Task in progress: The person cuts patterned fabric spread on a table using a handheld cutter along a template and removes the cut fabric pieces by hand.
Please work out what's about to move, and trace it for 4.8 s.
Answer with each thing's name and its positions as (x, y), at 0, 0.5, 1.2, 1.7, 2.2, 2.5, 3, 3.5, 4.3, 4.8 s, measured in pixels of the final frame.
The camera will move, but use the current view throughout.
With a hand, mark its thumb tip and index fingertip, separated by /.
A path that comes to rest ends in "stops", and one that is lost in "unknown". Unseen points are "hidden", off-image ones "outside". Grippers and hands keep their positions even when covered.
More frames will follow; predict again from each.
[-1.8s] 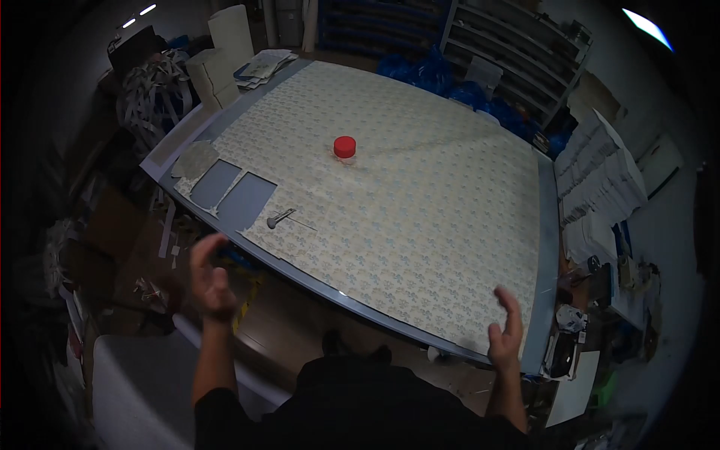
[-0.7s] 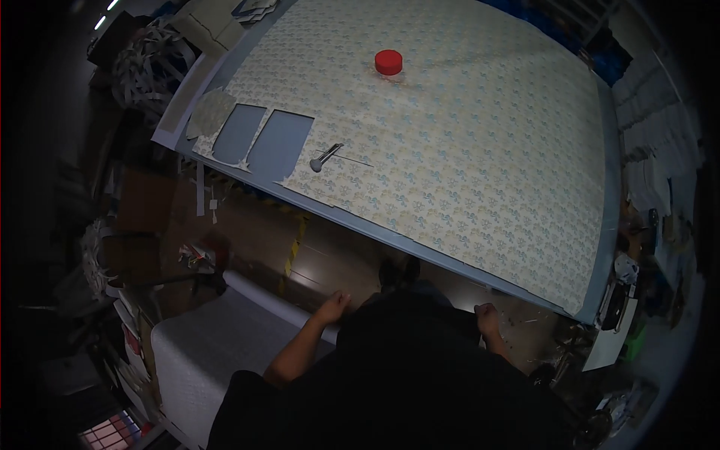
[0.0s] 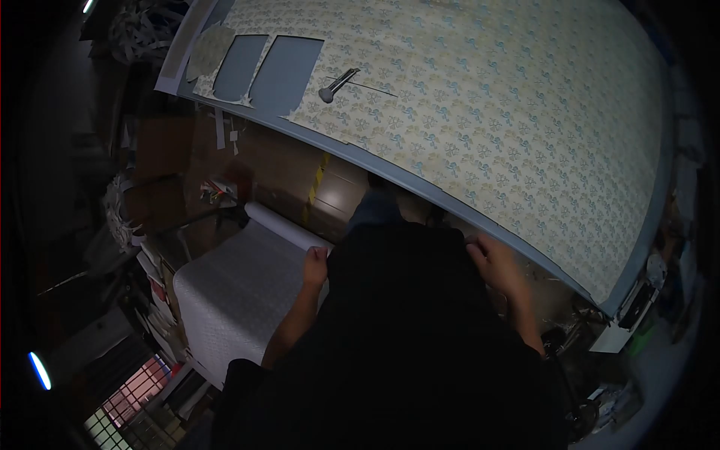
metal utility cutter with gray grip: (338, 84) (338, 84) (338, 84) (338, 84) (338, 84) (338, 84) (346, 101) (395, 134) (379, 135) (371, 136)
left hand: (321, 246)/(323, 250) (300, 114)/(298, 107) (285, 167)/(299, 164) (301, 171)/(303, 169) (280, 169)/(279, 167) (308, 95)/(306, 89) (337, 121)/(333, 107) (322, 120)/(327, 91) (318, 125)/(321, 95) (313, 131)/(317, 97)
right hand: (469, 247)/(470, 242) (354, 136)/(358, 139) (371, 220)/(372, 209) (378, 200)/(385, 200) (391, 247)/(397, 251) (374, 138)/(378, 142) (342, 106)/(337, 109) (387, 133)/(406, 122) (365, 140)/(390, 123) (359, 143)/(384, 123)

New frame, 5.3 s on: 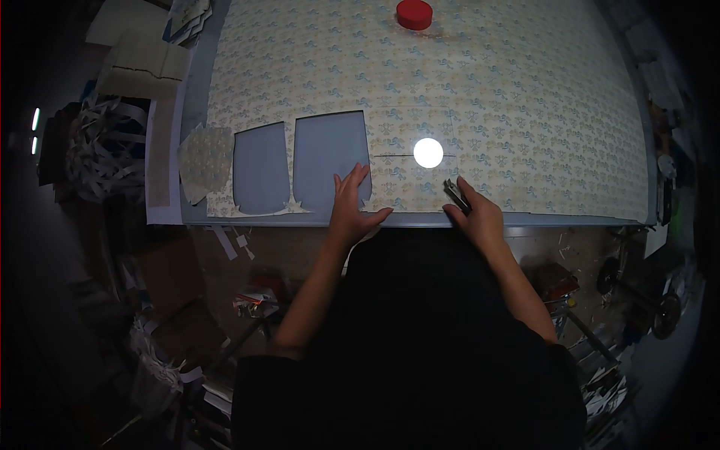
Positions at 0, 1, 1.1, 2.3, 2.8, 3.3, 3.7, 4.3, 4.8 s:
left hand: (392, 211)/(364, 165) (396, 211)/(373, 165) (396, 211)/(374, 165) (396, 210)/(383, 176) stops

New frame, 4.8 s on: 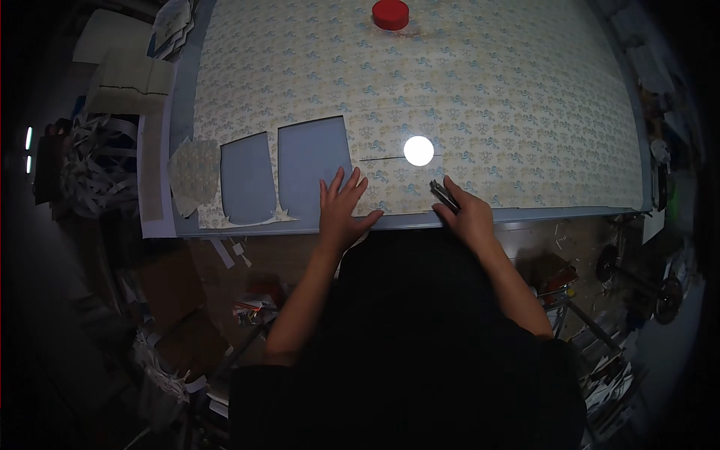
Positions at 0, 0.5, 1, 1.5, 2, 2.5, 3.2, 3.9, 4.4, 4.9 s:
metal utility cutter with gray grip: (443, 196) (443, 195) (443, 195) (443, 196) (443, 196) (473, 206) (464, 204) (451, 211) stops

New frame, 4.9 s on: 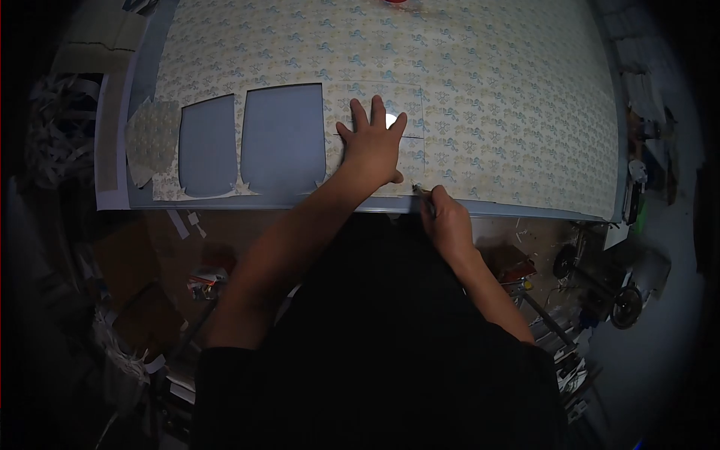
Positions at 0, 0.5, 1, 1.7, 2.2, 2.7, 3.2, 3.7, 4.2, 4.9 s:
metal utility cutter with gray grip: (425, 197) (424, 197) (436, 188) (428, 187) (427, 186) (434, 187) (438, 198) (432, 200) (430, 199) (434, 182)
right hand: (422, 203)/(430, 200) (419, 197)/(427, 193) (439, 192)/(441, 187) (437, 190)/(438, 184) (429, 191)/(435, 183) (432, 191)/(432, 185) (431, 197)/(439, 193) (430, 197)/(438, 198) (426, 195)/(434, 197) (429, 180)/(440, 184)

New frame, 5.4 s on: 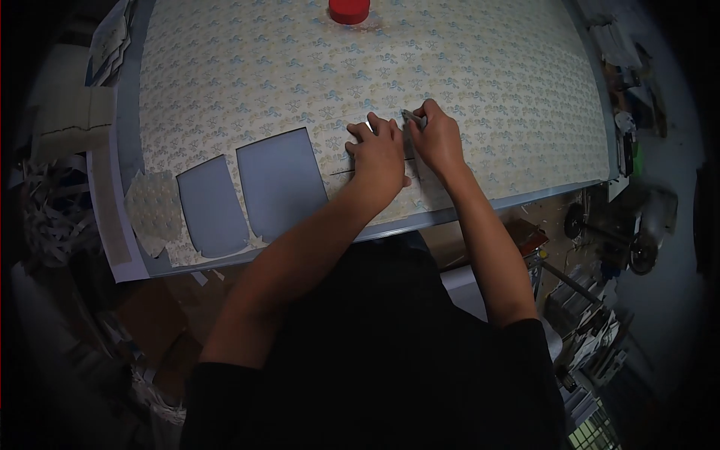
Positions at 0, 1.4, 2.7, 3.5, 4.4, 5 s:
metal utility cutter with gray grip: (413, 118) (338, 109) (435, 190) (424, 203) (401, 217) (385, 221)
left hand: (401, 181)/(388, 121) (403, 185)/(375, 125) (398, 183)/(355, 140) unknown
right hand: (411, 123)/(420, 117) (345, 116)/(341, 106) (438, 196)/(432, 188) (437, 203)/(424, 205) (405, 222)/(399, 215) (390, 225)/(392, 218)

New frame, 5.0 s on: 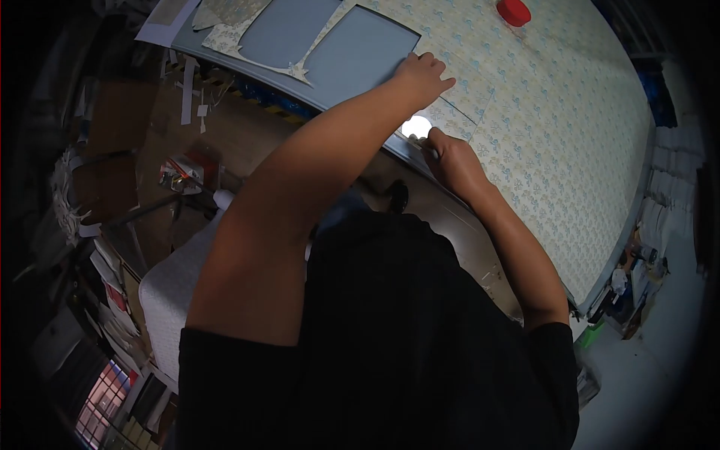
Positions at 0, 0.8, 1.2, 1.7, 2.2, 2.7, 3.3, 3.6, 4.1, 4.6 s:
metal utility cutter with gray grip: (425, 144) (398, 129) (396, 138) (383, 135) (385, 126) (390, 123) (386, 129) (408, 134) (408, 114) (404, 110)
left hand: (423, 100)/(449, 82) (414, 101)/(451, 82) (406, 113)/(449, 87) (407, 121)/(466, 85) (406, 113)/(463, 87) (407, 109)/(464, 87) (406, 105)/(464, 86) (406, 103)/(462, 83) (404, 97)/(460, 85) (404, 93)/(462, 86)
right hand: (426, 151)/(433, 147) (393, 131)/(402, 117) (392, 135)/(400, 130) (379, 130)/(387, 132) (384, 120)/(389, 128) (389, 118)/(396, 127) (387, 123)/(394, 130) (410, 130)/(416, 129) (422, 125)/(417, 118) (417, 118)/(415, 114)

